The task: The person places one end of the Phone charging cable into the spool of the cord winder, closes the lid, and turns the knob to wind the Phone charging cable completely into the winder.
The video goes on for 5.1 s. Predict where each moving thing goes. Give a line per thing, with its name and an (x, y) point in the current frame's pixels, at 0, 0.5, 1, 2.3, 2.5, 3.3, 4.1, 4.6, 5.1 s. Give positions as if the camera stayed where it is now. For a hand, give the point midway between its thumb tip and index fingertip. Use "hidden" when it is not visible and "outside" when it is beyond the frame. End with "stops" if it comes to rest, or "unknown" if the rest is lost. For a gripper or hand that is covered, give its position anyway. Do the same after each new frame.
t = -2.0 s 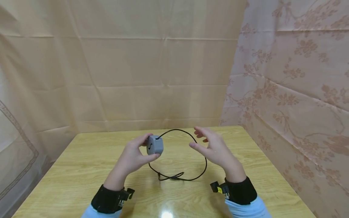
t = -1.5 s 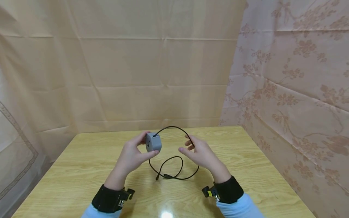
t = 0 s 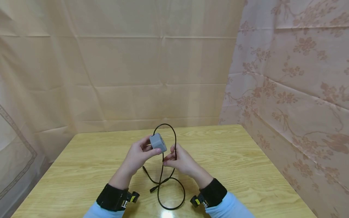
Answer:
gray cord winder: (158, 143) (157, 143) (152, 142) (136, 134) (136, 134) (128, 135) (122, 136) (118, 138) (113, 140)
black phone charging cable: (165, 179) (166, 171) (174, 168) (172, 140) (171, 139) (168, 153) (167, 154) (163, 156) (162, 159)
left hand: (158, 142) (157, 141) (153, 140) (139, 134) (138, 134) (130, 133) (122, 133) (117, 134) (112, 135)
right hand: (168, 158) (167, 158) (171, 160) (194, 144) (195, 141) (202, 135) (206, 141) (210, 138) (217, 140)

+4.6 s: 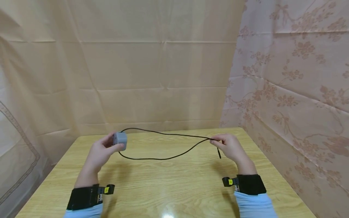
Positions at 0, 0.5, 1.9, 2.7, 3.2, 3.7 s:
gray cord winder: (120, 141) (115, 143) (119, 147) (131, 154) (136, 149) (147, 150)
black phone charging cable: (165, 159) (163, 162) (166, 170) (166, 198) (166, 204) (167, 205)
left hand: (119, 137) (114, 138) (119, 142) (132, 151) (139, 146) (151, 149)
right hand: (211, 141) (218, 143) (221, 144) (211, 170) (198, 145) (175, 145)

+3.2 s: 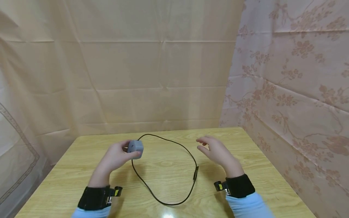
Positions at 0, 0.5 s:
gray cord winder: (135, 149) (146, 150)
left hand: (138, 146) (150, 149)
right hand: (197, 145) (174, 145)

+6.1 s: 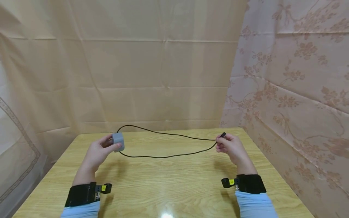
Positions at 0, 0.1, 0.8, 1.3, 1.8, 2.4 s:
black phone charging cable: (165, 157) (165, 157) (165, 159) (165, 164) (156, 138) (147, 162)
right hand: (216, 139) (217, 139) (220, 141) (219, 143) (210, 145) (168, 155)

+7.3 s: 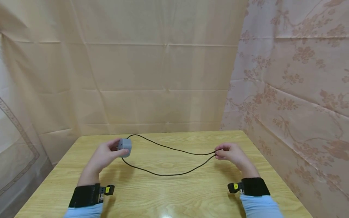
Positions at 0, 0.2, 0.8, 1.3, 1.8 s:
gray cord winder: (125, 147) (126, 148) (132, 148) (138, 145) (148, 145)
black phone charging cable: (169, 175) (168, 180) (165, 192) (166, 193) (170, 196)
left hand: (125, 144) (128, 144) (135, 146) (140, 142) (151, 145)
right hand: (216, 151) (211, 154) (208, 157) (214, 142) (203, 138)

